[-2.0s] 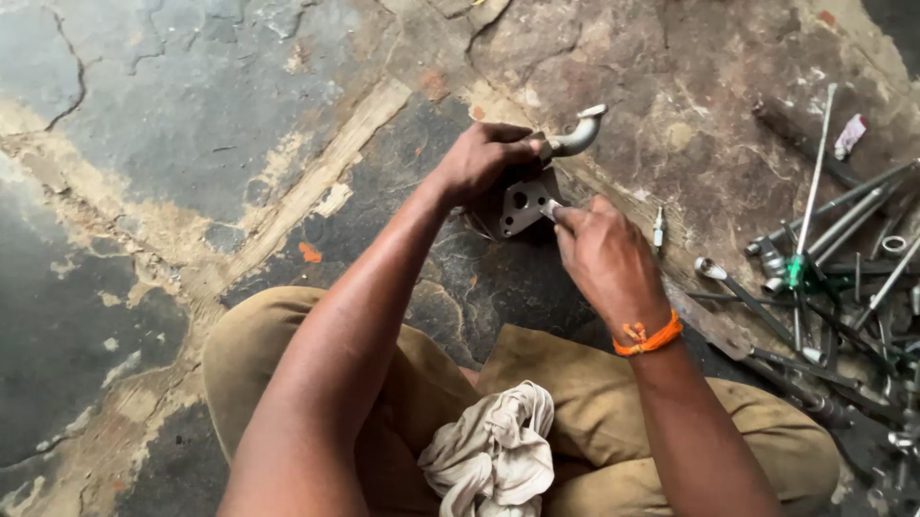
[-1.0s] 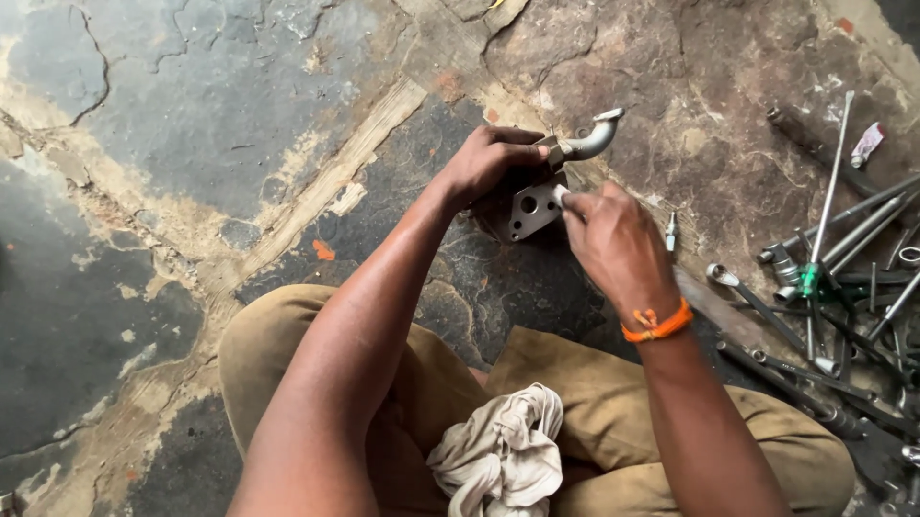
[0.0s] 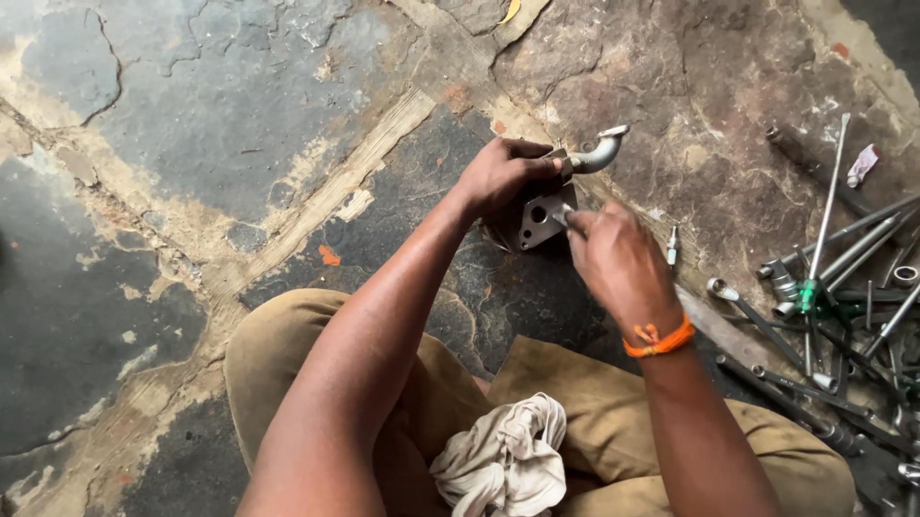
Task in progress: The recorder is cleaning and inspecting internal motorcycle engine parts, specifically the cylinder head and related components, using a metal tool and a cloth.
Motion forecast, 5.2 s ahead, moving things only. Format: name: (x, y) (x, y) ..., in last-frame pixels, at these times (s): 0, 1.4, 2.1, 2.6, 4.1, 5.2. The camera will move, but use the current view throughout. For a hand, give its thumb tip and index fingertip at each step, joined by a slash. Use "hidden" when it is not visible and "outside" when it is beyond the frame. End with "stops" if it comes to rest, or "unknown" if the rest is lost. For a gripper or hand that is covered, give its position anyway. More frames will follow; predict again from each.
long flat steel scraper blade: (686, 304) (719, 290) (722, 302) (733, 279) (727, 280) (741, 204)
right hand: (572, 236)/(573, 222) (595, 230)/(598, 206) (595, 230)/(594, 206) (616, 239)/(616, 208) (609, 218)/(610, 192) (740, 179)/(733, 148)

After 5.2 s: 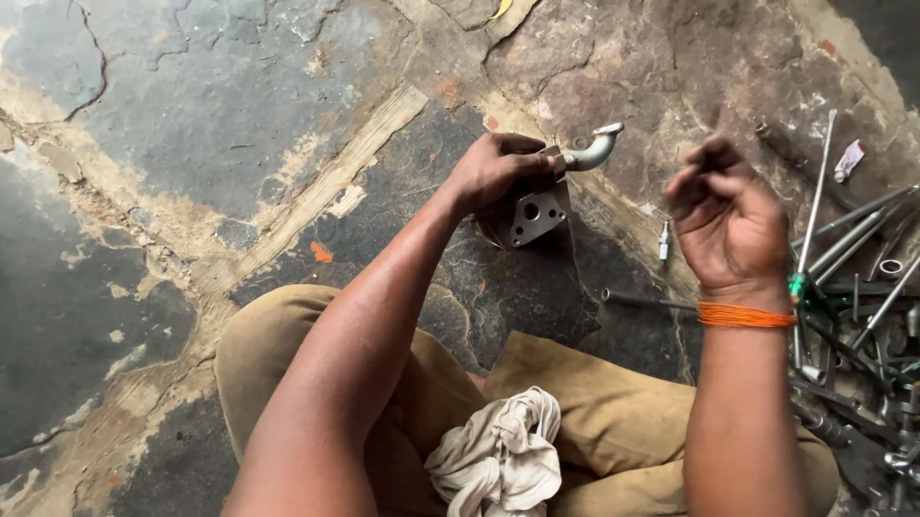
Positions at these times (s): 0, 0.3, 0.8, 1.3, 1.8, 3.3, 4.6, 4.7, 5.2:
long flat steel scraper blade: (720, 197) (723, 175) (707, 188) (699, 187) (684, 195) (695, 187) (693, 173) (676, 169) (681, 169)
right hand: (719, 171)/(712, 142) (634, 181)/(633, 182) (577, 206)/(578, 216) (578, 212)/(578, 219) (557, 221)/(558, 228) (592, 188)/(601, 193) (585, 183)/(589, 193) (561, 202)/(573, 207) (566, 193)/(582, 202)

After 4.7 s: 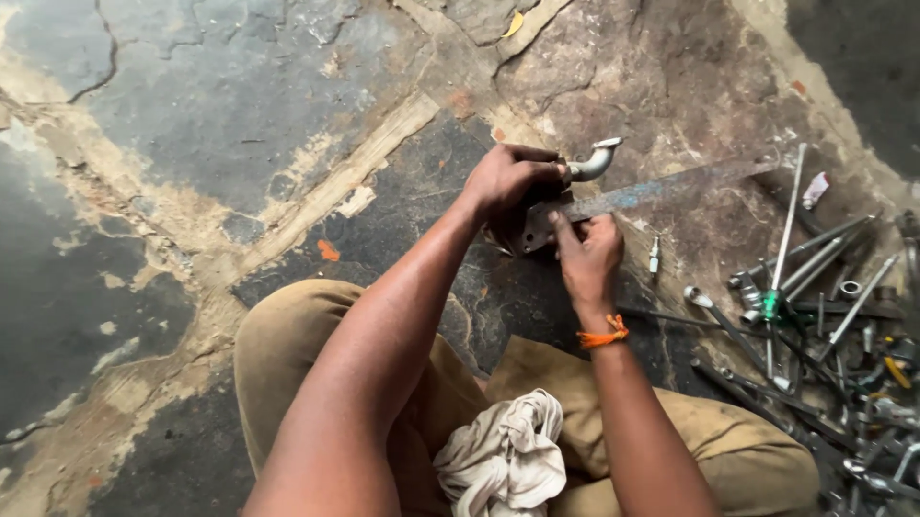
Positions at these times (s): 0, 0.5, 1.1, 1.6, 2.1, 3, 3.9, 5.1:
long flat steel scraper blade: (661, 190) (666, 190) (676, 202) (677, 211) (686, 198) (666, 156) (688, 179) (670, 323)
right hand: (556, 215)/(567, 220) (561, 207)/(575, 216) (584, 203)/(591, 209) (591, 201)/(594, 209) (594, 198)/(597, 208) (585, 184)/(589, 182) (609, 181)/(606, 199) (570, 228)/(573, 212)

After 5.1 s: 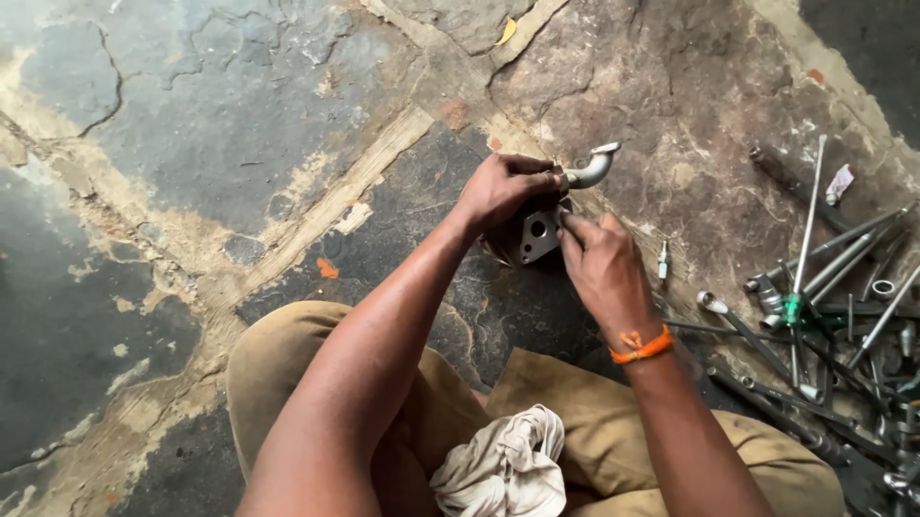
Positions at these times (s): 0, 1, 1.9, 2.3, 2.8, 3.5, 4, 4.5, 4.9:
metal cylinder head with curved pipe: (533, 221) (535, 223) (541, 210) (551, 206) stops
long flat steel scraper blade: (673, 339) (572, 234) (630, 235) (603, 227) (593, 223) (607, 225) (585, 235) (634, 342) (627, 343)
left hand: (555, 180)/(550, 170) (557, 182)/(549, 169) (519, 209)/(525, 186) (526, 197)/(524, 149) (527, 202)/(518, 178) (515, 202)/(508, 167) (528, 247)/(530, 134) (528, 251)/(535, 162) (529, 250)/(535, 153)
right hand: (565, 239)/(568, 223) (566, 240)/(571, 224) (617, 241)/(625, 214) (609, 243)/(610, 231) (599, 232)/(599, 220) (607, 231)/(610, 218) (588, 249)/(594, 225) (583, 249)/(589, 228) (576, 248)/(587, 230)

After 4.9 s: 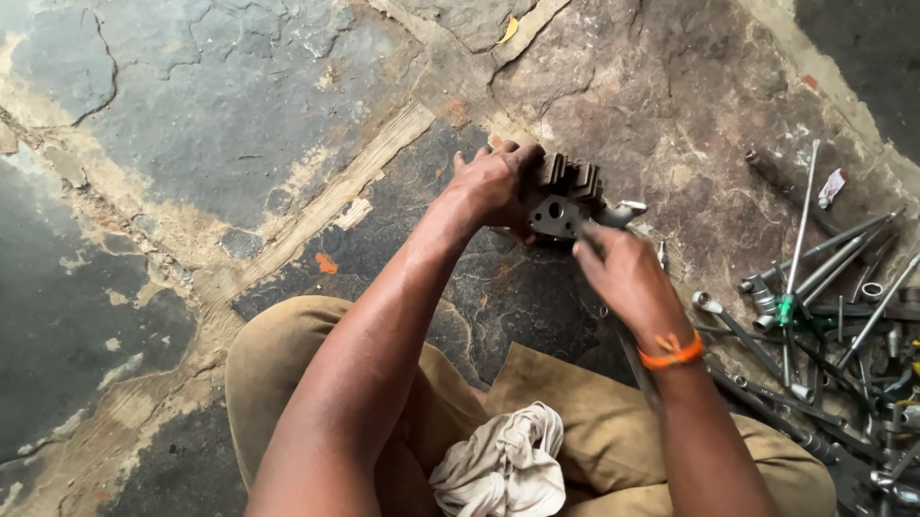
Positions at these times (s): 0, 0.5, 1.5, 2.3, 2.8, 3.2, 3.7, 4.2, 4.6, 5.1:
metal cylinder head with curved pipe: (555, 197) (556, 196) (545, 225) (536, 231) (543, 227) (539, 223) (536, 219) (534, 173) (541, 183) (540, 185)
long flat steel scraper blade: (627, 339) (633, 348) (693, 204) (666, 208) (676, 192) (643, 198) (571, 223) (723, 212) (700, 190) (716, 224)
left hand: (530, 246)/(537, 149) (531, 243)/(537, 145) (555, 183)/(508, 194) (518, 226)/(504, 215) (525, 211)/(518, 202) (526, 208)/(518, 201) (527, 210)/(518, 198) (516, 159)/(507, 194) (533, 171)/(520, 210) (542, 178)/(524, 221)
right hand: (577, 244)/(587, 226) (585, 250)/(596, 228) (689, 213)/(683, 178) (574, 240)/(575, 243) (568, 230)/(572, 233) (549, 248)/(552, 251) (532, 275)/(538, 274) (624, 224)/(624, 224) (587, 220)/(597, 219) (625, 221)/(629, 220)

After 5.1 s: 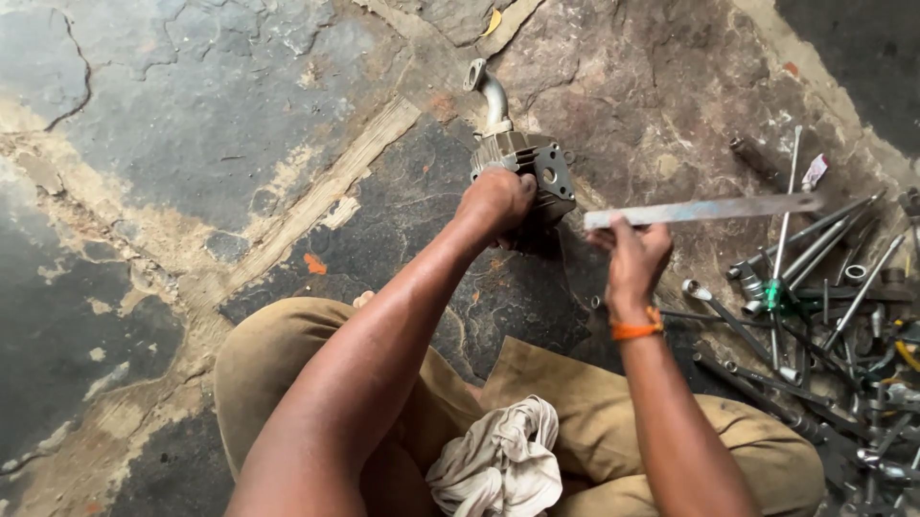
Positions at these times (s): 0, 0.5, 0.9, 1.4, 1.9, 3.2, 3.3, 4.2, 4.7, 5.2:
metal cylinder head with curved pipe: (528, 178) (528, 178) (531, 181) (529, 183) (530, 182) (527, 179) (528, 178) (534, 183) (541, 207) (540, 210)
long flat steel scraper blade: (703, 211) (679, 201) (685, 212) (718, 190) (701, 190) (683, 191) (696, 193) (667, 191) (679, 180) (727, 177)
left hand: (530, 171)/(513, 215) (528, 171)/(513, 213) (530, 172)/(511, 212) (530, 179)/(511, 217) (533, 180)/(505, 205) (529, 181)/(493, 193) (529, 179)/(492, 192) (536, 183)/(496, 192) (518, 206)/(513, 208) (515, 206)/(513, 208)
right hand: (613, 211)/(618, 210) (597, 210)/(603, 211) (601, 217)/(607, 214) (612, 204)/(617, 206) (593, 205)/(602, 208) (583, 207)/(595, 208) (581, 207)/(591, 215) (577, 205)/(584, 210) (584, 228)/(588, 227) (611, 182)/(608, 184)

